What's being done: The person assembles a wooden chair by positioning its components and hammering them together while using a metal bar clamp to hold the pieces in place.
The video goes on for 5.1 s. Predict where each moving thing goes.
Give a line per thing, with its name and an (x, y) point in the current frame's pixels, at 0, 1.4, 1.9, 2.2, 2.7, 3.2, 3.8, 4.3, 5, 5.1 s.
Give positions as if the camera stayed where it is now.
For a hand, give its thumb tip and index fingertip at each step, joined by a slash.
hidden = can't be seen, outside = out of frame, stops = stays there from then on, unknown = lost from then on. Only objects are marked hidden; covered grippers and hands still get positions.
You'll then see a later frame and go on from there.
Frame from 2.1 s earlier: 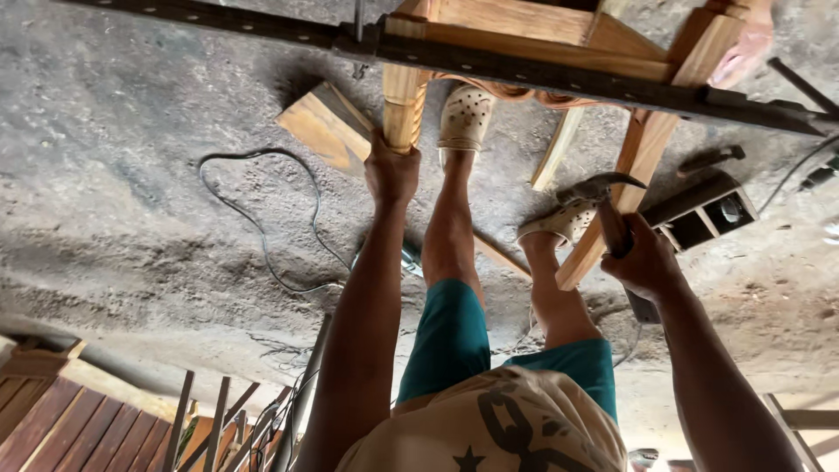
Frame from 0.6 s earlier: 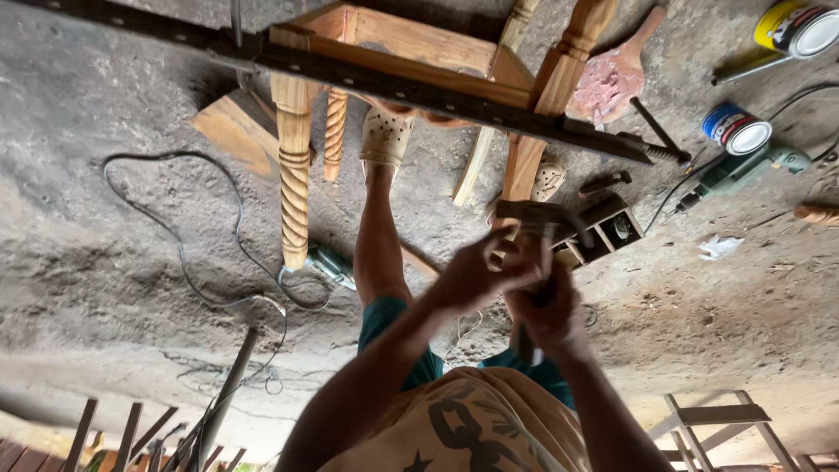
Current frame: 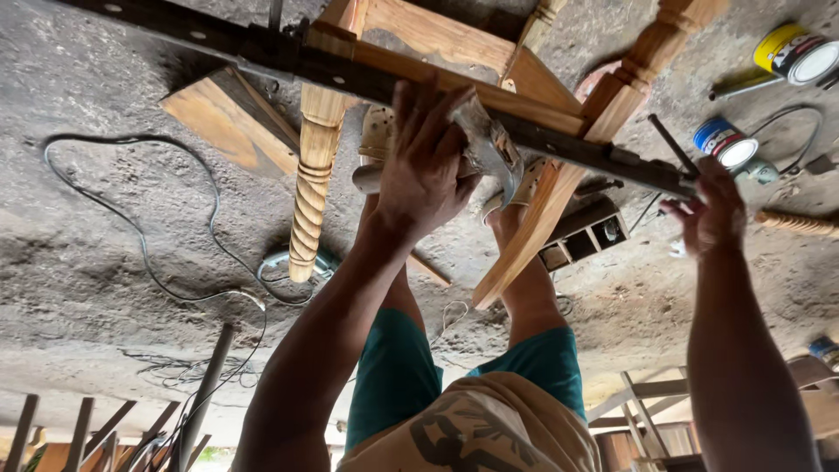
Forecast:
claw hammer with wooden handle: (465, 147) (454, 121) (460, 122) (461, 117) (461, 113) (459, 111) (437, 121) (439, 113) stops
long metal bar clamp: (380, 89) (406, 89) (403, 83) (424, 82) (430, 82) (422, 78) (399, 89) (385, 74) (370, 66) (378, 71)
carved wooden chair frame: (459, 85) (460, 79) (453, 72) (457, 66) (454, 66) (446, 54) (453, 80) (467, 78) (453, 72) (453, 74)
left hand: (488, 153)/(472, 114) (474, 131)/(465, 118) (468, 126)/(464, 111) (471, 118)/(461, 124) (471, 113)/(464, 111) (466, 119)/(457, 112) (463, 132)/(449, 102) (458, 129)/(455, 95) (460, 130)/(450, 95) (459, 135)/(450, 102)
right hand: (699, 180)/(714, 157) (714, 153)/(683, 158) (713, 159)/(685, 172) (683, 190)/(725, 161) (705, 201)/(697, 164) (730, 204)/(758, 156) (660, 164)/(665, 158) (637, 187)/(641, 168) (643, 257)/(675, 233) (684, 270)/(724, 240)

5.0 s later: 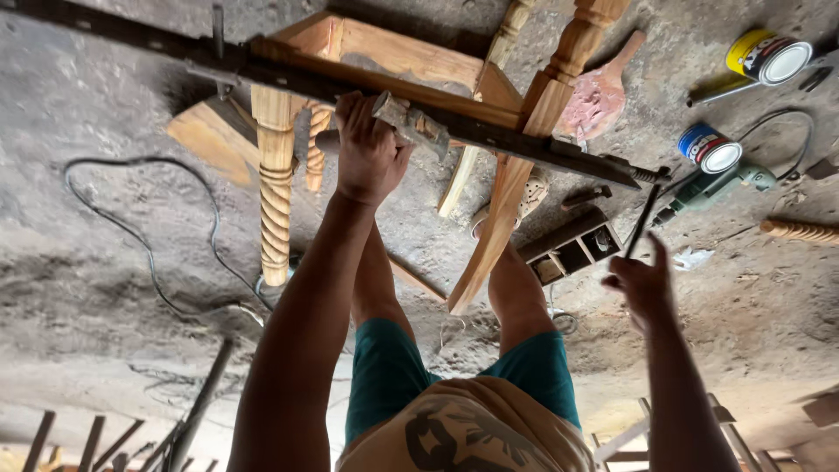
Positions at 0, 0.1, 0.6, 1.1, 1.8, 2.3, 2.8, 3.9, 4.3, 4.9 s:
claw hammer with wooden handle: (396, 125) (398, 127) (395, 128) (403, 124) (386, 127) (398, 130) (392, 136) (389, 109) (508, 270) (536, 222)
long metal bar clamp: (341, 92) (349, 97) (338, 105) (342, 96) (336, 97) (361, 103) (351, 110) (486, 119) (507, 128) (488, 135)
carved wooden chair frame: (406, 92) (407, 94) (390, 97) (402, 89) (400, 91) (385, 91) (387, 97) (470, 101) (511, 111) (505, 116)
left hand: (415, 141)/(398, 109) (415, 146)/(399, 115) (411, 137)/(392, 99) (407, 138)/(395, 108) (409, 139)/(397, 104) (410, 131)/(399, 125) (404, 133)/(398, 128) (408, 118)/(401, 90) (528, 260)/(521, 250) (477, 168)/(492, 116)
right hand: (612, 262)/(645, 239) (648, 272)/(688, 243) (684, 247)/(697, 235) (698, 231)/(711, 226) (713, 201)/(718, 196) (716, 197)/(724, 196) (726, 190)/(732, 192) (698, 196)/(696, 210) (581, 325)/(609, 282) (509, 247)/(527, 245)

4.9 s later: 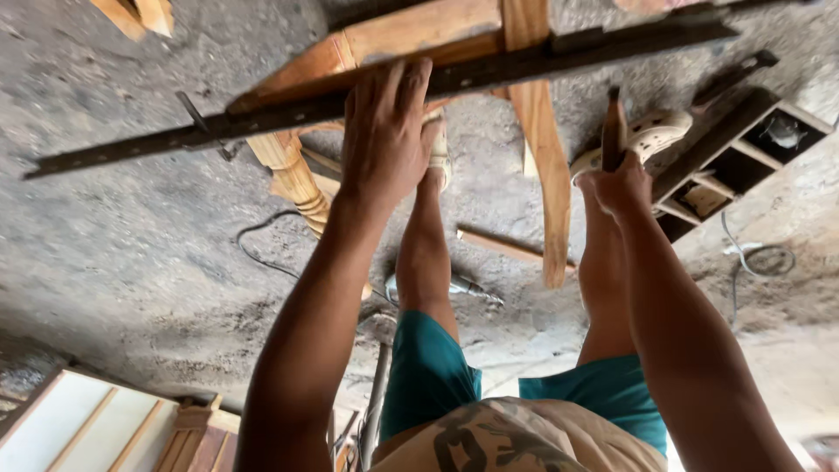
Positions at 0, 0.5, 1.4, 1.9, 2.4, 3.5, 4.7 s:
long metal bar clamp: (406, 89) (330, 99) (320, 102) (334, 102) (339, 110) (352, 110) (343, 108)
carved wooden chair frame: (406, 59) (330, 73) (304, 66) (329, 69) (335, 76) (334, 70) (327, 74)
left hand: (445, 122)/(421, 55) (418, 92)/(394, 62) (389, 94)/(386, 71) (430, 85)/(426, 63) (433, 86)/(427, 75) stops
right hand: (583, 176)/(609, 164) (731, 77)/(711, 95) outside outside outside outside (704, 1)/(690, 26)

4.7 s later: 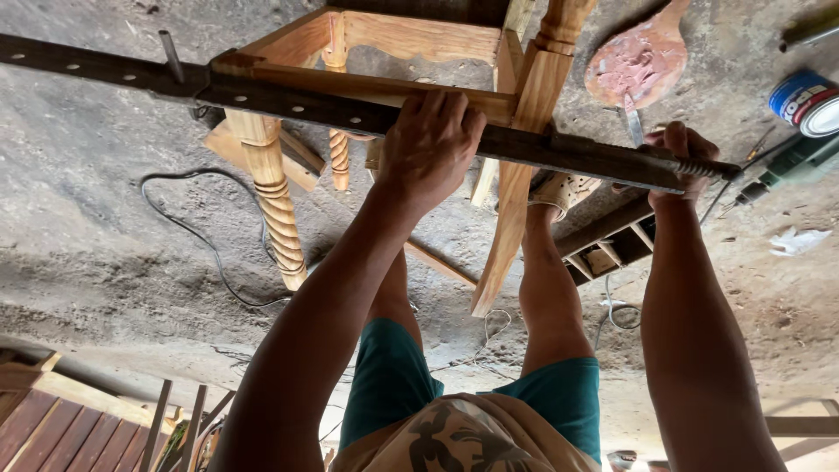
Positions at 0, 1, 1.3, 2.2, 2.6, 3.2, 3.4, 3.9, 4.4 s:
long metal bar clamp: (367, 118) (344, 107) (335, 106) (352, 127) (367, 128) (360, 98) (407, 89) (399, 73) (396, 96)
carved wooden chair frame: (387, 92) (375, 85) (368, 89) (382, 100) (380, 96) (346, 84) (357, 81) (350, 83) (380, 81)
left hand: (462, 126)/(461, 119) (465, 126)/(457, 123) (469, 126)/(462, 122) (479, 146)/(466, 131) (461, 167)/(459, 137) (449, 136)/(447, 120) (462, 116)/(449, 95) (448, 104)/(437, 62) (467, 117)/(465, 76)
right hand: (675, 124)/(660, 139) (647, 159)/(645, 154) (633, 171)/(645, 161) (657, 172)/(659, 172) (655, 171)/(656, 166) (643, 167)/(662, 161) (682, 167)/(666, 166) (689, 137)/(644, 149) (645, 174)/(647, 165)

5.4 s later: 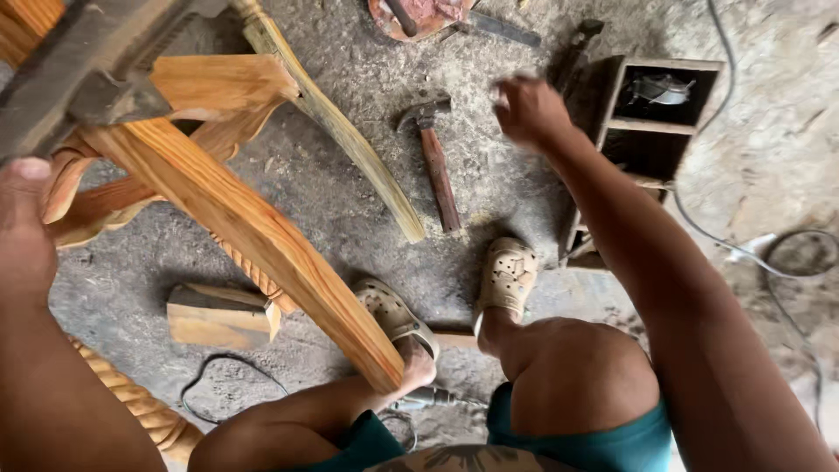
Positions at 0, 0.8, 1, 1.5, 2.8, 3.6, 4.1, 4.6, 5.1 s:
long metal bar clamp: (79, 66) outside (8, 7) (11, 8) (10, 15) outside stops
carved wooden chair frame: (170, 170) (27, 137) (56, 160) (78, 152) (49, 184) (110, 196) stops
small bunch of nails: hidden outside outside hidden hidden hidden (447, 126) (463, 122) (456, 164)
left hand: (43, 164)/(45, 174) outside outside outside outside (264, 151)/(275, 154) (424, 102)/(459, 115) (443, 100)/(461, 103) (431, 158)/(453, 151)
right hand: (504, 108)/(503, 91) outside outside outside outside (468, 96)/(466, 95) (443, 134)/(444, 123) (484, 125)/(485, 109) (478, 152)/(473, 147)

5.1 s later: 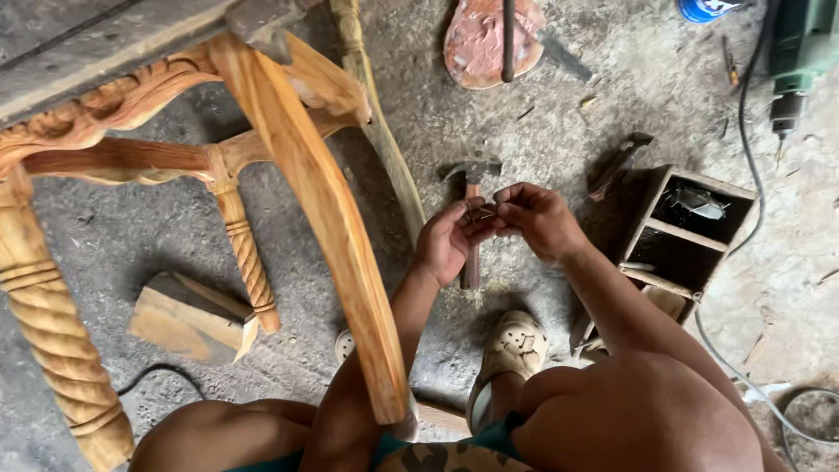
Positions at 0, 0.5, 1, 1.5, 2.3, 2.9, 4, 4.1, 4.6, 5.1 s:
claw hammer with wooden handle: (472, 216) (472, 216) (472, 216) (472, 216) (525, 168) hidden outside outside outside outside
left hand: (459, 204)/(480, 202) (442, 193)/(447, 192) (374, 237)/(375, 238) (262, 230)/(263, 224) (97, 285)/(96, 275) (13, 178)/outside outside outside (9, 164)/(8, 159) outside
right hand: (502, 205)/(498, 201) (498, 193)/(496, 182) (510, 101)/(515, 73) (481, 238)/(477, 197) (581, 229)/(589, 196) (607, 234)/(629, 204) (138, 205)/(38, 137) (117, 196)/(1, 132) (91, 166)/outside (71, 172)/outside

